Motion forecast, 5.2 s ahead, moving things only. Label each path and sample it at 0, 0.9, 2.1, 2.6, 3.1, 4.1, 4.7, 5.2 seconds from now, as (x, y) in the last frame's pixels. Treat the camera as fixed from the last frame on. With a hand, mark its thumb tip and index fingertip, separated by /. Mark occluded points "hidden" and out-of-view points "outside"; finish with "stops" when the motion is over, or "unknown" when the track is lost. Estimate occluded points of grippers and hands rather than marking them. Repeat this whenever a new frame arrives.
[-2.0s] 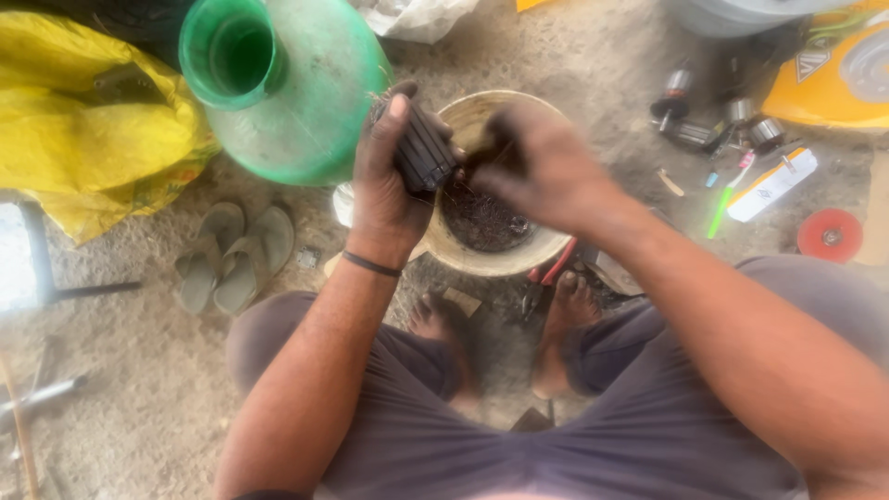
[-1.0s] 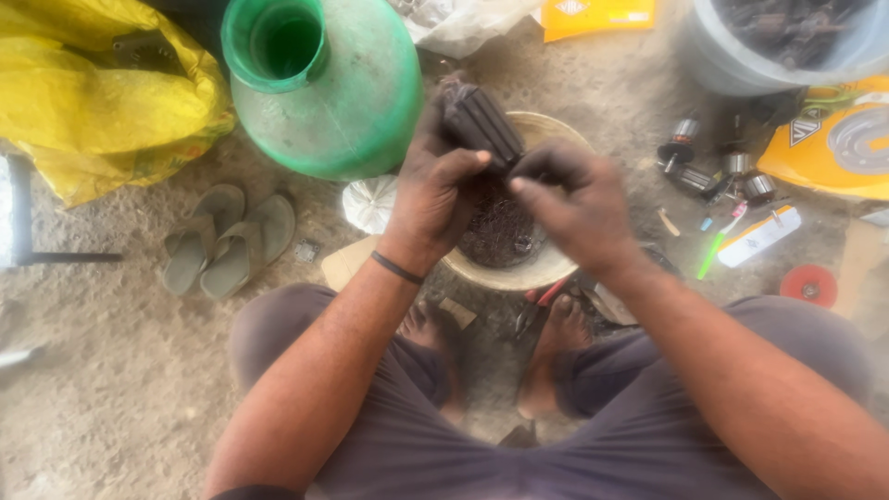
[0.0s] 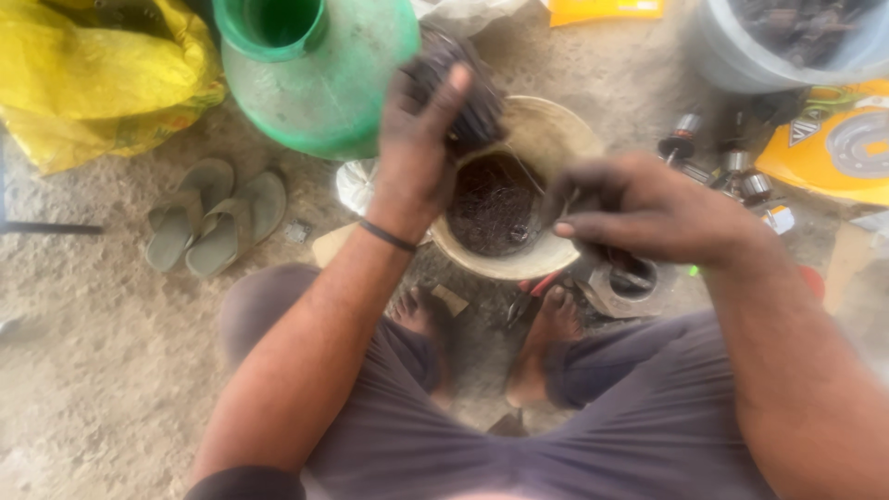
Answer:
dark slotted motor armature: (456, 97) (525, 149) (532, 192) (460, 120) (453, 127) (536, 180) (523, 192) (524, 187)
thin copper wire strand: (545, 226) hidden hidden (743, 199) (531, 203) hidden (572, 149) (575, 160)
left hand: (459, 80)/(441, 54) (526, 142)/(532, 107) (550, 221)/(547, 151) (437, 93)/(439, 77) (446, 86)/(450, 81) (564, 188)/(561, 154) (520, 154)/(548, 147) (520, 159)/(539, 132)
right hand: (568, 231)/(562, 230) (726, 78)/(685, 155) (766, 98)/(769, 129) (716, 87)/(741, 92) (607, 148)/(654, 76) (627, 80)/(622, 97) (651, 69)/(638, 92) (607, 101)/(605, 120)

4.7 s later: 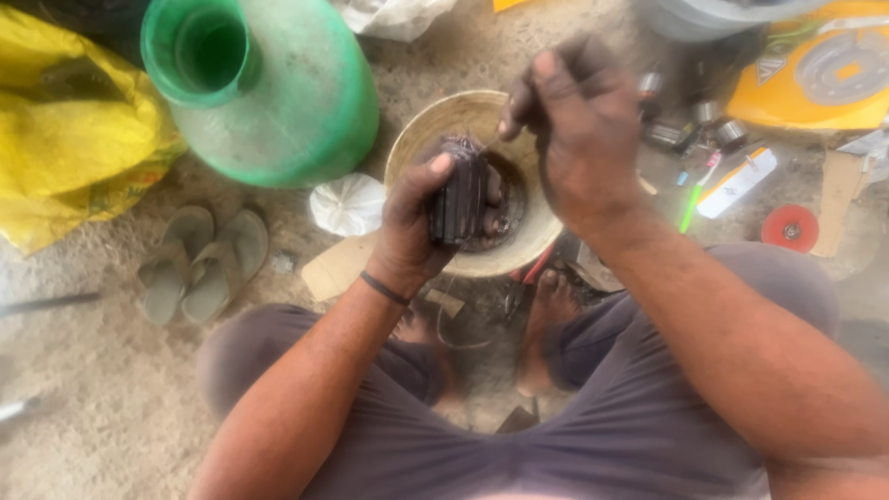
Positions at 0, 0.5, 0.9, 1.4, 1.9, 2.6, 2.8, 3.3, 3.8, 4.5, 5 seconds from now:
dark slotted motor armature: (457, 194) (454, 191) (455, 188) (458, 188) (462, 203) (441, 194) (437, 192) (440, 193) (452, 201) (436, 197) (463, 186)
thin copper wire strand: (489, 144) (492, 157) (495, 167) (502, 165) (505, 169) (484, 166) (477, 174) (488, 159) (486, 167) (494, 163) (526, 143)
left hand: (441, 159)/(475, 143) (437, 167)/(461, 130) (462, 193)/(466, 138) (476, 194)/(471, 141) (497, 226)/(469, 161) (473, 211)/(451, 155) (469, 212)/(444, 155) (468, 200)/(449, 158) (475, 201)/(462, 164) (468, 209)/(450, 164) (500, 206)/(477, 148)
right hand: (545, 51)/(539, 75) (511, 91)/(515, 109) (528, 84)/(530, 115) (530, 93)/(532, 123) (518, 101)/(531, 103) (488, 145)/(492, 139) (491, 183)/(490, 159) (483, 180)/(481, 173) (477, 201)/(470, 175) (484, 205)/(478, 194) (489, 150)/(500, 156)

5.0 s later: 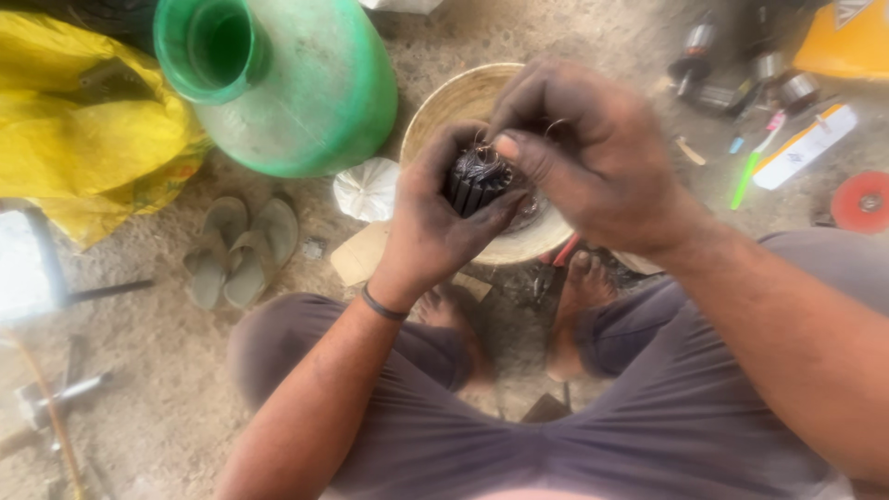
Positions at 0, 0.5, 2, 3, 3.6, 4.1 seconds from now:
dark slotted motor armature: (479, 178) (481, 175) (419, 172) (469, 161) (431, 139) (394, 144)
thin copper wire strand: (545, 132) hidden (573, 114) hidden (486, 181) (495, 180)
left hand: (521, 198)/(493, 136) (518, 206)/(483, 139) (405, 153)/(429, 110) (496, 187)/(468, 112) (406, 144)/(395, 100) (374, 120)/(380, 89)
right hand: (502, 141)/(515, 148) (507, 93)/(504, 104) (523, 110)/(535, 122) (517, 137)/(513, 139) (522, 110)/(531, 129) (526, 179)/(529, 145)

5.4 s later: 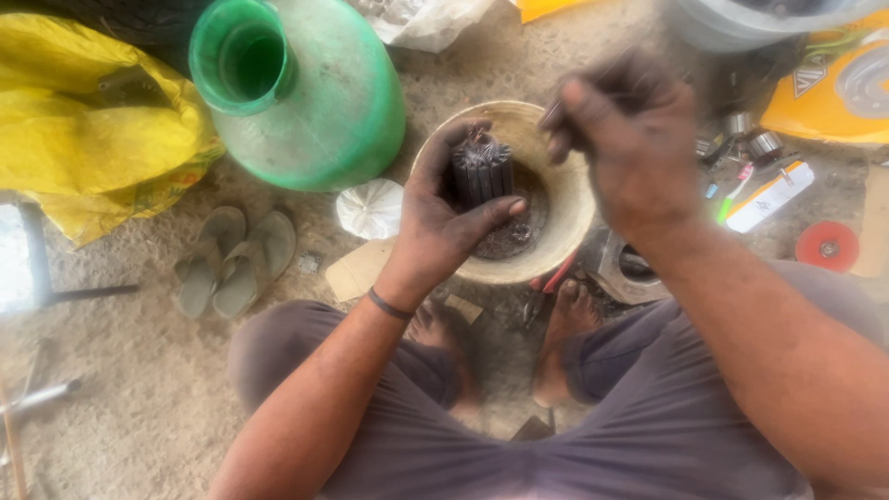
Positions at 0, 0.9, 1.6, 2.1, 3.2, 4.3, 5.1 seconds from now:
dark slotted motor armature: (482, 169) (423, 165) (484, 187) (518, 196) (436, 173) (471, 152) (427, 159)
thin copper wire strand: hidden (488, 204) (576, 95) (612, 56) hidden (551, 172) (496, 176)
left hand: (521, 211)/(482, 124) (419, 132)/(417, 114) (515, 203)/(502, 142) (528, 216)/(525, 142) (447, 157)/(439, 122) (443, 137)/(449, 104) (417, 132)/(422, 121)
right hand: (568, 83)/(568, 100) (506, 211)/(514, 176) (621, 50)/(598, 59) (590, 69)/(576, 101) (574, 63)/(549, 87) (702, 29)/(658, 89) (474, 207)/(478, 172)

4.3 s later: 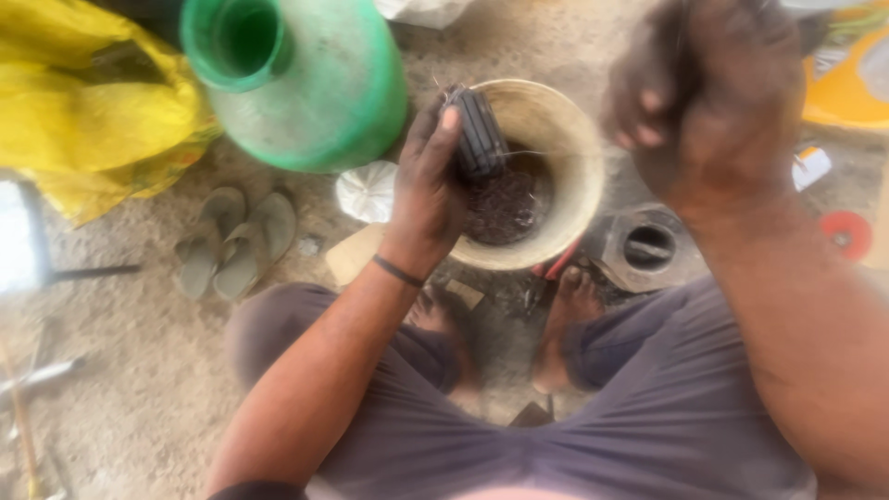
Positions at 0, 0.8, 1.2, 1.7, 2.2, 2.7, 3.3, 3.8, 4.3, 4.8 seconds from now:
dark slotted motor armature: (475, 135) (430, 139) (455, 163) (524, 178) (447, 127) (440, 159) (426, 147) (431, 150) (459, 172) (479, 180)
thin copper wire strand: (556, 153) (500, 160) (500, 160) (501, 159) (501, 159) (497, 176) (493, 190) hidden hidden hidden
left hand: (447, 117)/(454, 86) (421, 110)/(427, 101) (473, 150)/(475, 103) (543, 207)/(526, 127) (436, 129)/(417, 89) (439, 132)/(435, 115) (394, 118)/(418, 105) (388, 121)/(433, 107) (442, 161)/(470, 86) (458, 153)/(494, 117)
right hand: (718, 4)/(669, 68) (476, 191)/(482, 156) (559, 67)/(554, 79) (570, 68)/(550, 76) (524, 167)/(538, 147) (653, 7)/(637, 43) (506, 211)/(514, 203) (501, 217)/(496, 180) (530, 116)/(527, 96) (514, 138)/(518, 135)

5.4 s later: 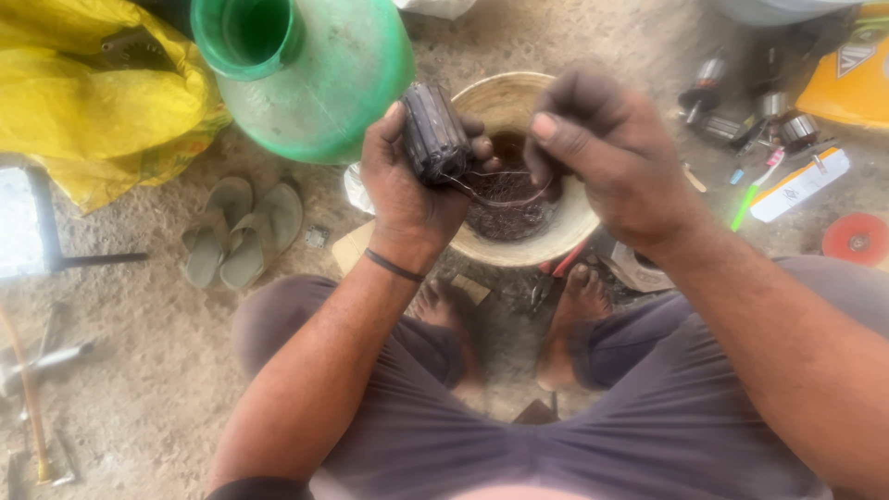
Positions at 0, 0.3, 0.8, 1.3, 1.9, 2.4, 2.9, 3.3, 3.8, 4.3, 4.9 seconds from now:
dark slotted motor armature: (433, 133) (425, 121) (474, 124) (487, 137) (507, 159) (506, 164) (509, 161) (508, 162) (504, 158) (504, 155) (502, 163)
left hand: (390, 104)/(446, 103) (375, 101)/(426, 82) (510, 154)/(461, 64) (521, 152)/(461, 67) (533, 209)/(524, 113) (536, 199)/(517, 143) (536, 189)/(514, 142) (534, 192)/(512, 140) (539, 185)/(509, 146) stops
right hand: (538, 123)/(538, 136) (510, 154)/(515, 164) (538, 128)/(540, 103) (498, 175)/(519, 103) (512, 200)/(502, 128) (553, 140)/(555, 131) (557, 151)/(552, 134) (553, 160)/(548, 140) (547, 147)/(553, 138) (554, 134)/(560, 135) (564, 129)/(569, 139)

